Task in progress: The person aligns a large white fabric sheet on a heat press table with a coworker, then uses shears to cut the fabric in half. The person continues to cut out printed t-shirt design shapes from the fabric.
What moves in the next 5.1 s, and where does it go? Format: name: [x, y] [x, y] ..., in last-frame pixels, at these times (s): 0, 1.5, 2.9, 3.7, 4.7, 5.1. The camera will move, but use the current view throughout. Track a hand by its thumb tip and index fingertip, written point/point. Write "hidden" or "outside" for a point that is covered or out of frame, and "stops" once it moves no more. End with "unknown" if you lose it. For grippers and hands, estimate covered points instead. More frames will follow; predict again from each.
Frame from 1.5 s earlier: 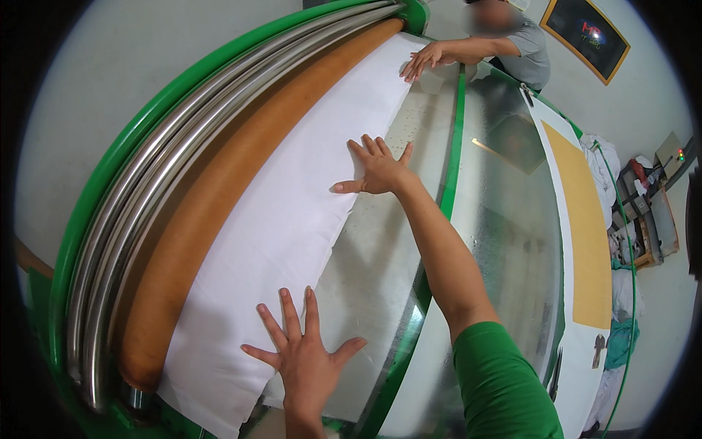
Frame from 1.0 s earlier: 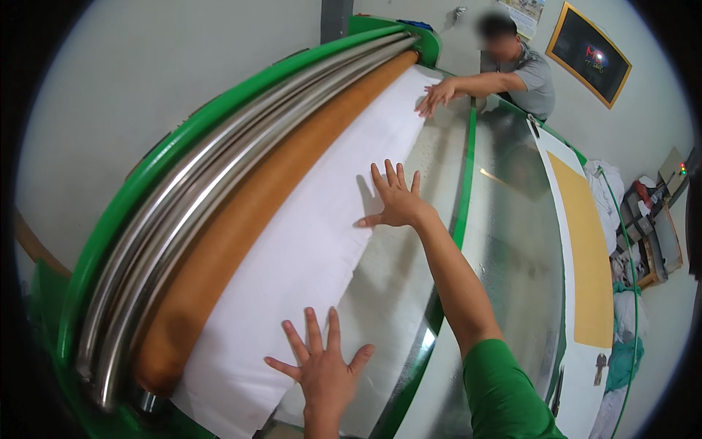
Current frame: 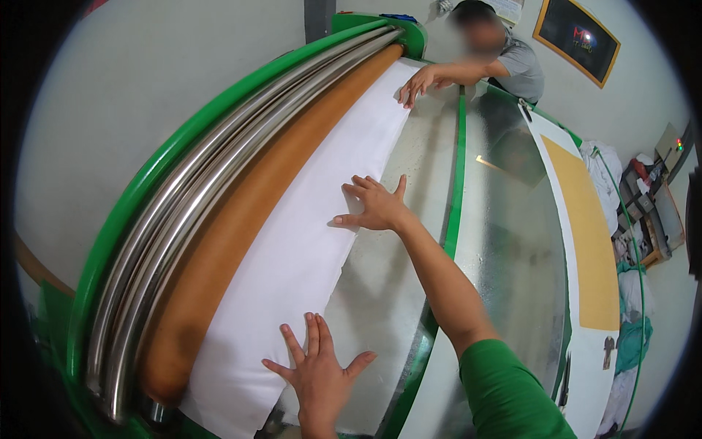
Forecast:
plain white fabric sheet: [294, 233] [293, 242] [296, 241] [297, 236] [288, 242] [285, 244]

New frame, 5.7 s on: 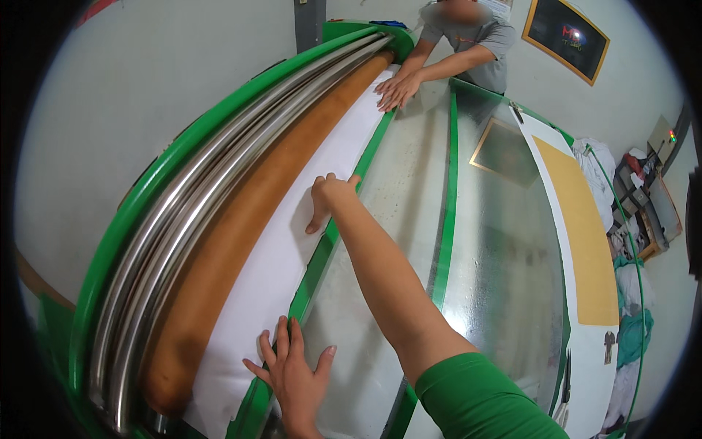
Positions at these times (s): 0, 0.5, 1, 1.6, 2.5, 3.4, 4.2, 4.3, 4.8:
plain white fabric sheet: [276, 236] [283, 232] [287, 246] [294, 254] [289, 265] [268, 242] [284, 180] stops
left hand: [334, 351]/[292, 325] [343, 349]/[273, 320] [340, 346]/[271, 321] [341, 343]/[268, 316] [309, 346]/[263, 332] [248, 340]/[210, 318] unknown
right hand: [312, 236]/[323, 193] [308, 235]/[328, 204] [311, 233]/[327, 201] [306, 232]/[329, 179] [313, 234]/[330, 179] [374, 406]/[395, 326] unknown

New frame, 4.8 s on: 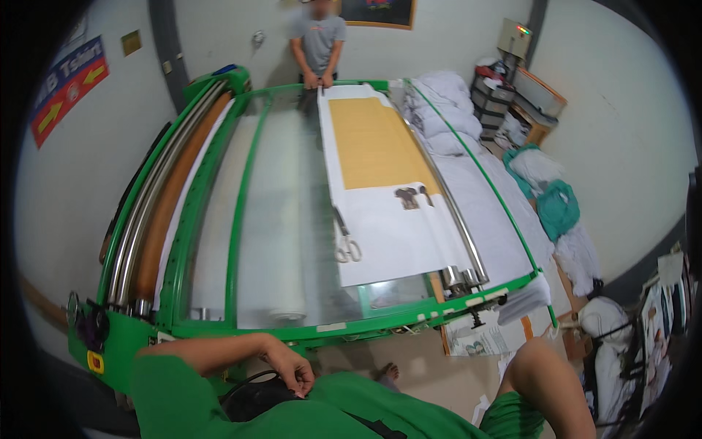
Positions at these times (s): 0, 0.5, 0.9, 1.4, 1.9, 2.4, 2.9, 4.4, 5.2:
white-handled shears: [344, 235] [344, 235] [344, 235] [342, 233] [375, 265] [412, 321] [446, 344] [380, 340] [392, 313]
left hand: [300, 398]/[296, 397] [305, 429]/[308, 431] [340, 302]/[332, 302] [344, 231]/[332, 234] [371, 259]/[363, 260] [323, 283]/[312, 255] [308, 281]/[297, 251] [219, 292]/[215, 262] [333, 298]/[329, 272]

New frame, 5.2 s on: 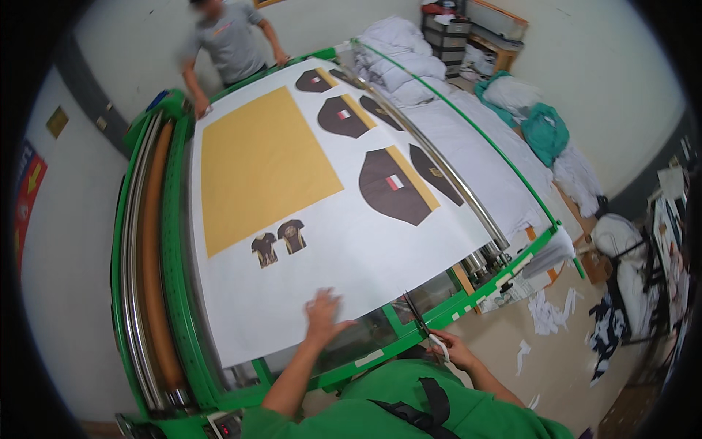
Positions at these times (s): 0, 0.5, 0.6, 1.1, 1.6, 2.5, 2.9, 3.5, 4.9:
white-handled shears: [423, 326] [421, 323] [431, 329] [415, 314] [409, 302] [373, 233] [366, 219] [354, 195] [326, 142]
large printed sheet with yellow panel: [280, 187] [287, 187] [290, 186] [292, 184] [287, 181] [273, 176] stops
left hand: [353, 325]/[338, 298] [395, 305]/[396, 295] [394, 303]/[395, 296] [395, 301]/[396, 294] [394, 299]/[394, 296] [393, 302]/[388, 298] [395, 302]/[390, 298] [395, 304]/[392, 300] [409, 330]/[410, 323]
right hand: [432, 350]/[430, 332] [433, 341]/[428, 326] [442, 348]/[436, 333] [422, 333]/[419, 316] [412, 320]/[412, 304] [372, 241]/[376, 237] [363, 225]/[368, 221] [350, 200]/[357, 198] [318, 141]/[327, 144]

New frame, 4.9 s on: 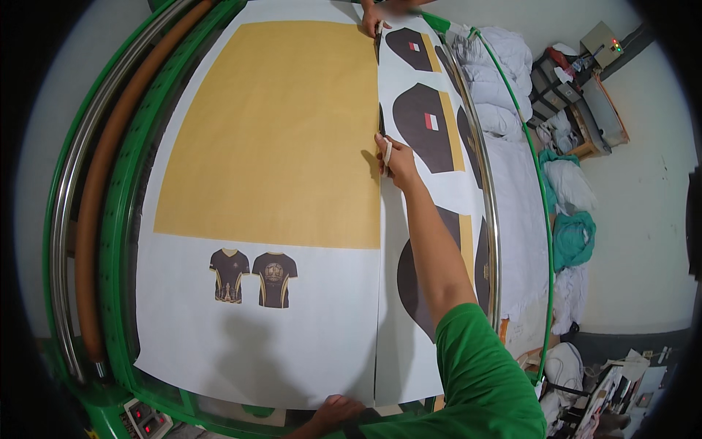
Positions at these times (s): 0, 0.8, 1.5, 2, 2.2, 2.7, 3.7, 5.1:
white-handled shears: [384, 140] [390, 136] [430, 264] [415, 254] [413, 254] [403, 252] [365, 253] [240, 240]
left hand: [356, 415]/[360, 409] [359, 414]/[357, 409] [375, 293]/[363, 280] [381, 287]/[363, 281] [377, 281]/[366, 279] [377, 279]/[376, 277] [385, 285]/[383, 285] [402, 292]/[402, 282]
right hand: [375, 136]/[382, 139] [388, 137]/[385, 139] [453, 275]/[434, 262] [436, 266]/[416, 251] [435, 267]/[416, 253] [425, 268]/[405, 251] [386, 268]/[366, 251] [255, 253]/[248, 239]

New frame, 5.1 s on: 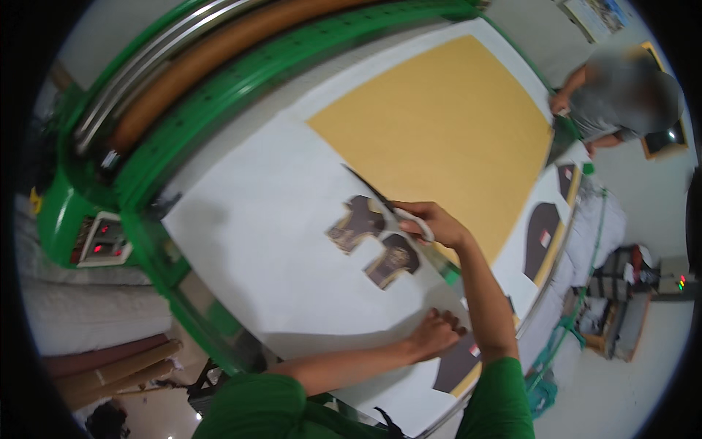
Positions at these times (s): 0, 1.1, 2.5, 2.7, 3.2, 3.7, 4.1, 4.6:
white-handled shears: [389, 204] [358, 136] [346, 429] outside [282, 426] [281, 419] [291, 409] [292, 390]
large printed sheet with yellow panel: [441, 154] [455, 131] stops
white sheet piece with two small t-shirt prints: hidden [311, 239] [335, 339] [333, 340] [332, 344] [332, 341] [329, 343] [337, 337]
left hand: [451, 338]/[455, 332] [405, 396]/[409, 389] [303, 384]/[301, 383] [297, 382]/[298, 380] [296, 392]/[295, 388] [296, 392]/[296, 386] [294, 397]/[293, 391] [296, 382]/[295, 391]
right hand: [398, 227]/[390, 207] [361, 168]/[369, 135] [328, 422]/[343, 424] outside/[320, 438] [261, 438]/[281, 424] [260, 430]/[281, 417] [271, 419]/[292, 405] [393, 438]/outside

